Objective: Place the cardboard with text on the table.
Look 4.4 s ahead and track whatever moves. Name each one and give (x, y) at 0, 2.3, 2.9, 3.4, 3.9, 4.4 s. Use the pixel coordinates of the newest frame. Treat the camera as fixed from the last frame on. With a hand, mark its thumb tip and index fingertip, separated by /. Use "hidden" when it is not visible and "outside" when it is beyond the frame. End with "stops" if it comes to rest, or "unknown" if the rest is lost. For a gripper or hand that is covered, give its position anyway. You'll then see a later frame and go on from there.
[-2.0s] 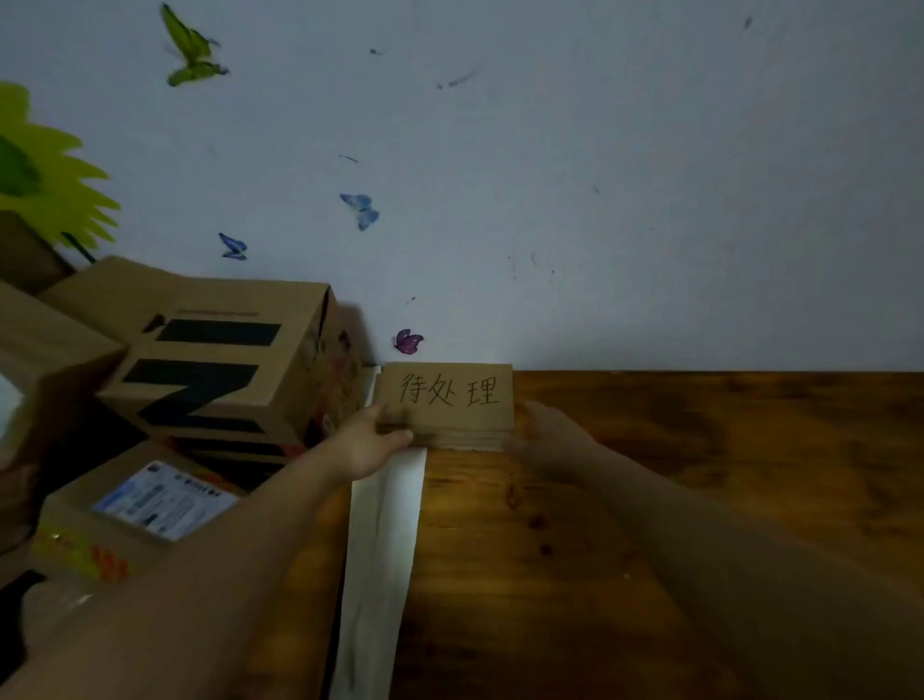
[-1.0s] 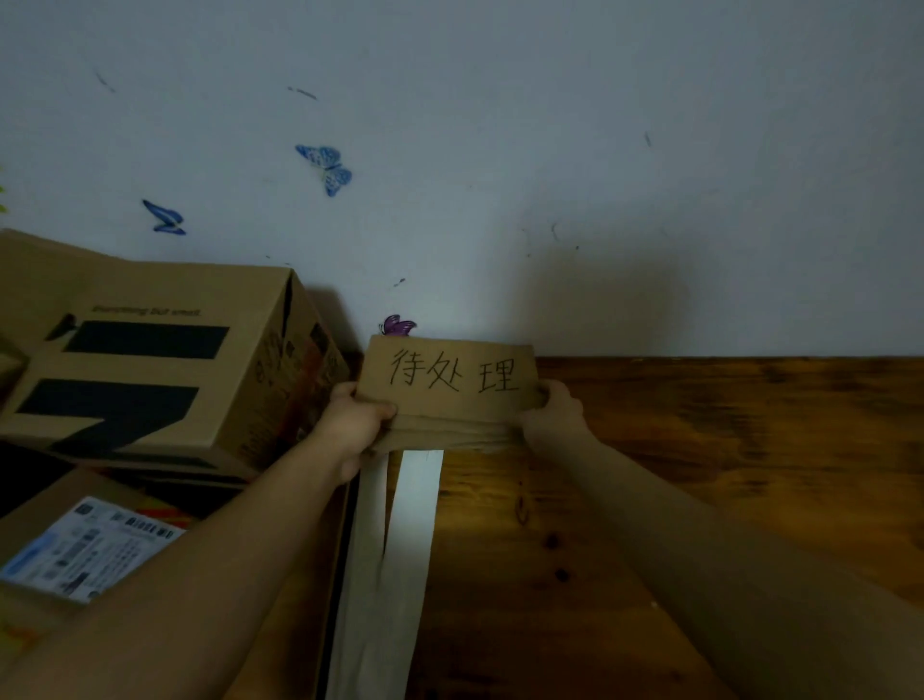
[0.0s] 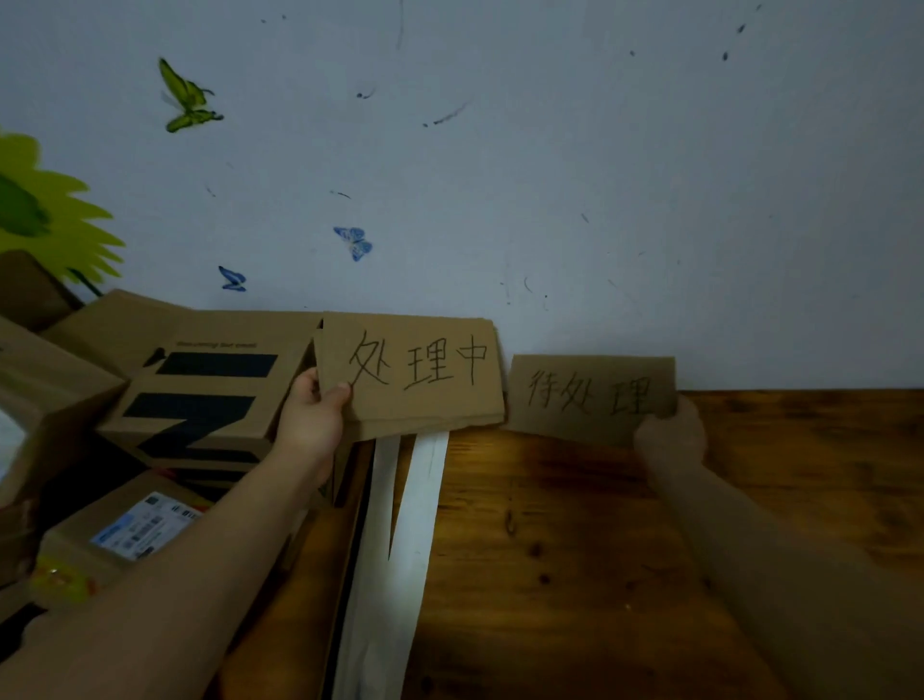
cardboard sign reading 待处理: (589, 400) (443, 419) stops
cardboard sign reading 处理中: (411, 368) (709, 451) (711, 426) stops
cardboard sign reading 已完成: hidden (529, 398) (588, 408) (827, 404) outside (896, 434)
left hand: (346, 381)/(337, 359) (490, 413)/(475, 400) (533, 411)/(532, 396) (680, 407)/(684, 399) (774, 424)/(744, 417) (776, 411)/(771, 409)
right hand: (651, 423)/(662, 397) (714, 486)/(697, 456) (736, 401)/(716, 411) outside outside outside

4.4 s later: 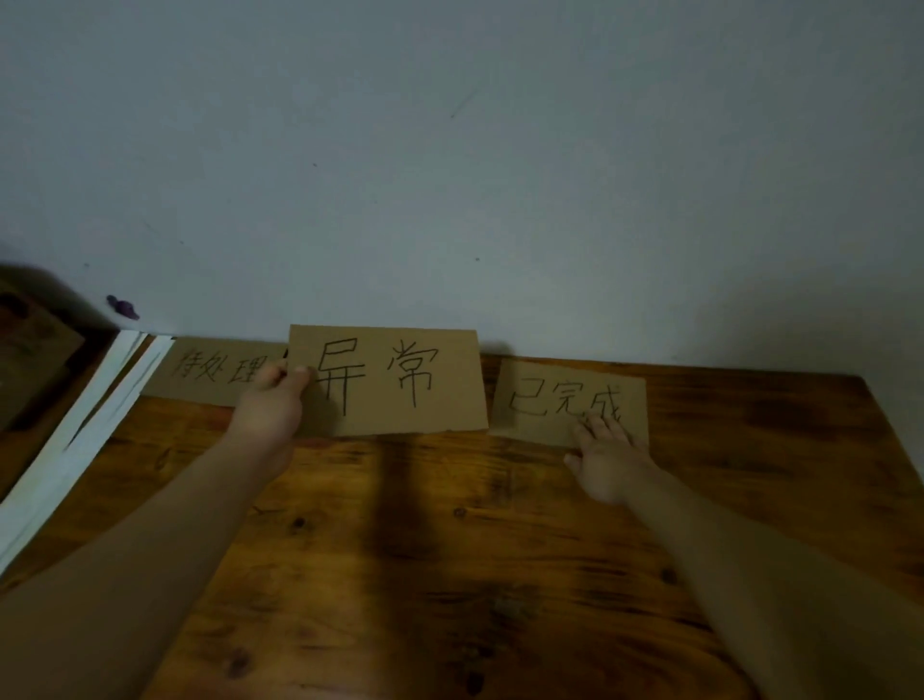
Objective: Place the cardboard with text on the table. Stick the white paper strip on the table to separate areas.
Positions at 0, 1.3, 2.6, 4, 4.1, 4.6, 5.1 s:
cardboard sign reading 异常: (387, 381) (808, 477) (767, 395) stops
left hand: (303, 367)/(314, 366) (805, 517)/(768, 452) (396, 472)/(355, 420) outside outside outside (30, 490)/(52, 474)
right hand: (566, 452)/(575, 413) (896, 537)/(914, 486) (527, 449)/(550, 402) outside/(0, 586) outside outside outside/(44, 594)

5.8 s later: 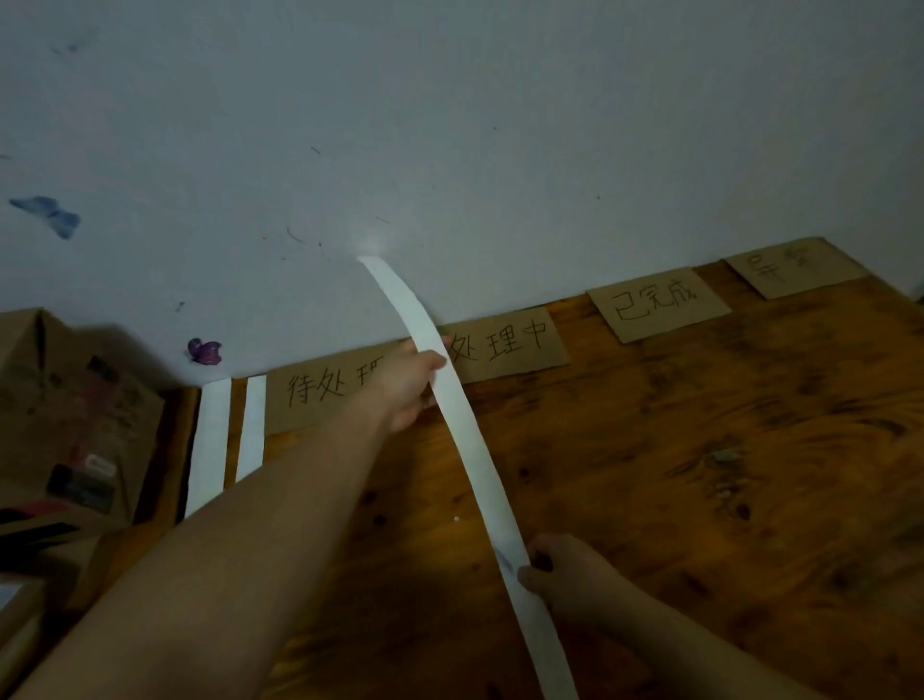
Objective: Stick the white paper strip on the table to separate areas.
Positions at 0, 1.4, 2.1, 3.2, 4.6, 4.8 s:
white paper strip with gray smudge: (479, 469) (461, 503) stops
white paper strip: (251, 440) (251, 440) (254, 586) (272, 677) (688, 461) (673, 451)
left hand: (446, 361)/(450, 345) (326, 514)/(295, 469) (238, 641)/(220, 628) (168, 591)/(181, 576) (665, 432)/(637, 391) (656, 427)/(629, 381)
right hand: (512, 570)/(514, 569) (416, 600)/(407, 569) outside outside/(235, 688) (741, 522)/(707, 486) (729, 533)/(697, 492)

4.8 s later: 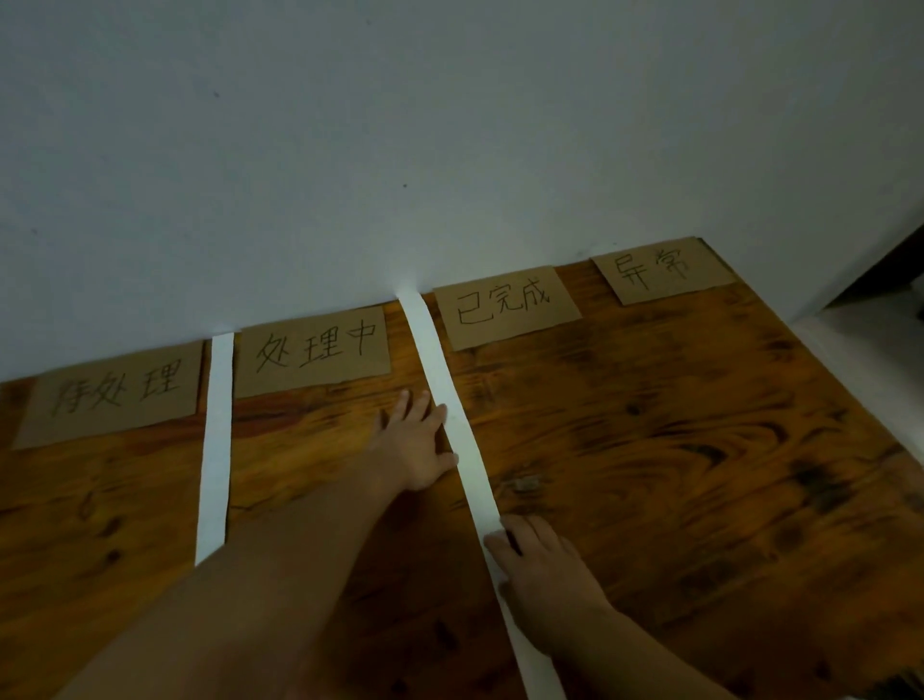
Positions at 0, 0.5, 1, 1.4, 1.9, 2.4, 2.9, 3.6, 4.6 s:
white paper strip: outside outside outside outside outside outside (291, 686) (669, 464) (677, 422)
left hand: (459, 449)/(445, 395) (189, 511)/(156, 461) outside outside outside outside (134, 619)/(151, 591) (640, 336)/(614, 286) (648, 349)/(618, 316)
right hand: (497, 575)/(480, 526) (311, 560)/(303, 504) outside outside outside outside outside (746, 573)/(741, 493) (736, 472)/(703, 435)

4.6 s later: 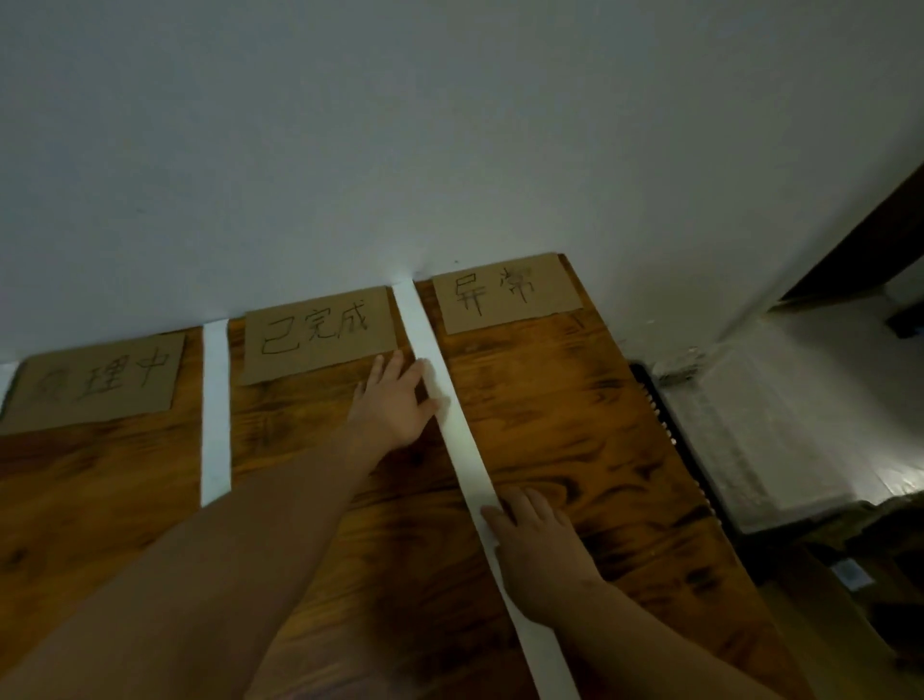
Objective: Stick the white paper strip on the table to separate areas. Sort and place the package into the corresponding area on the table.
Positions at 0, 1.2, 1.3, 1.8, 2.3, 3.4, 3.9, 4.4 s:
white paper strip: (471, 473) hidden hidden hidden hidden hidden hidden (483, 500)

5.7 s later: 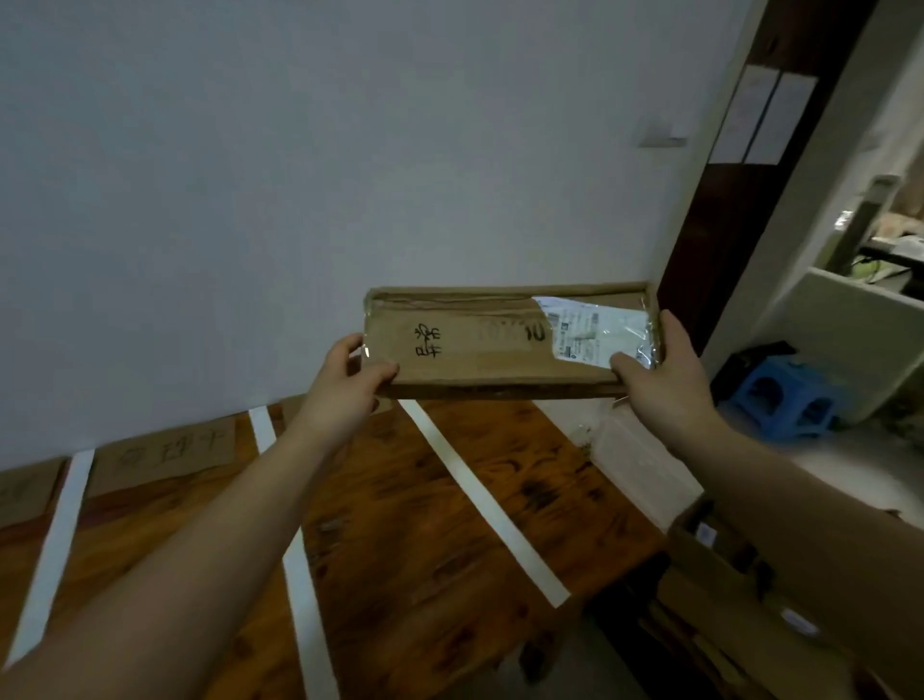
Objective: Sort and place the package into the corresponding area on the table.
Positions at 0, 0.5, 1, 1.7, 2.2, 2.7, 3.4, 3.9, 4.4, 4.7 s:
long taped cardboard package with white label: (511, 341) (523, 350) (530, 367) (509, 369) (505, 373) (505, 373) (505, 366) (505, 366) hidden hidden
left hand: (390, 355)/(370, 331) (451, 372)/(424, 362) (479, 403)/(458, 400) (450, 392)/(427, 396) (477, 480)/(441, 451) (468, 481)/(433, 453) (442, 428)/(406, 406) (306, 456)/(234, 431) unknown
right hand: (618, 352)/(643, 306) (583, 353)/(593, 328) (570, 371)/(566, 351) (537, 372)/(539, 348) (501, 393)/(492, 383) (502, 394)/(492, 383) (498, 372)/(496, 360) (377, 383)/(367, 369) outside outside

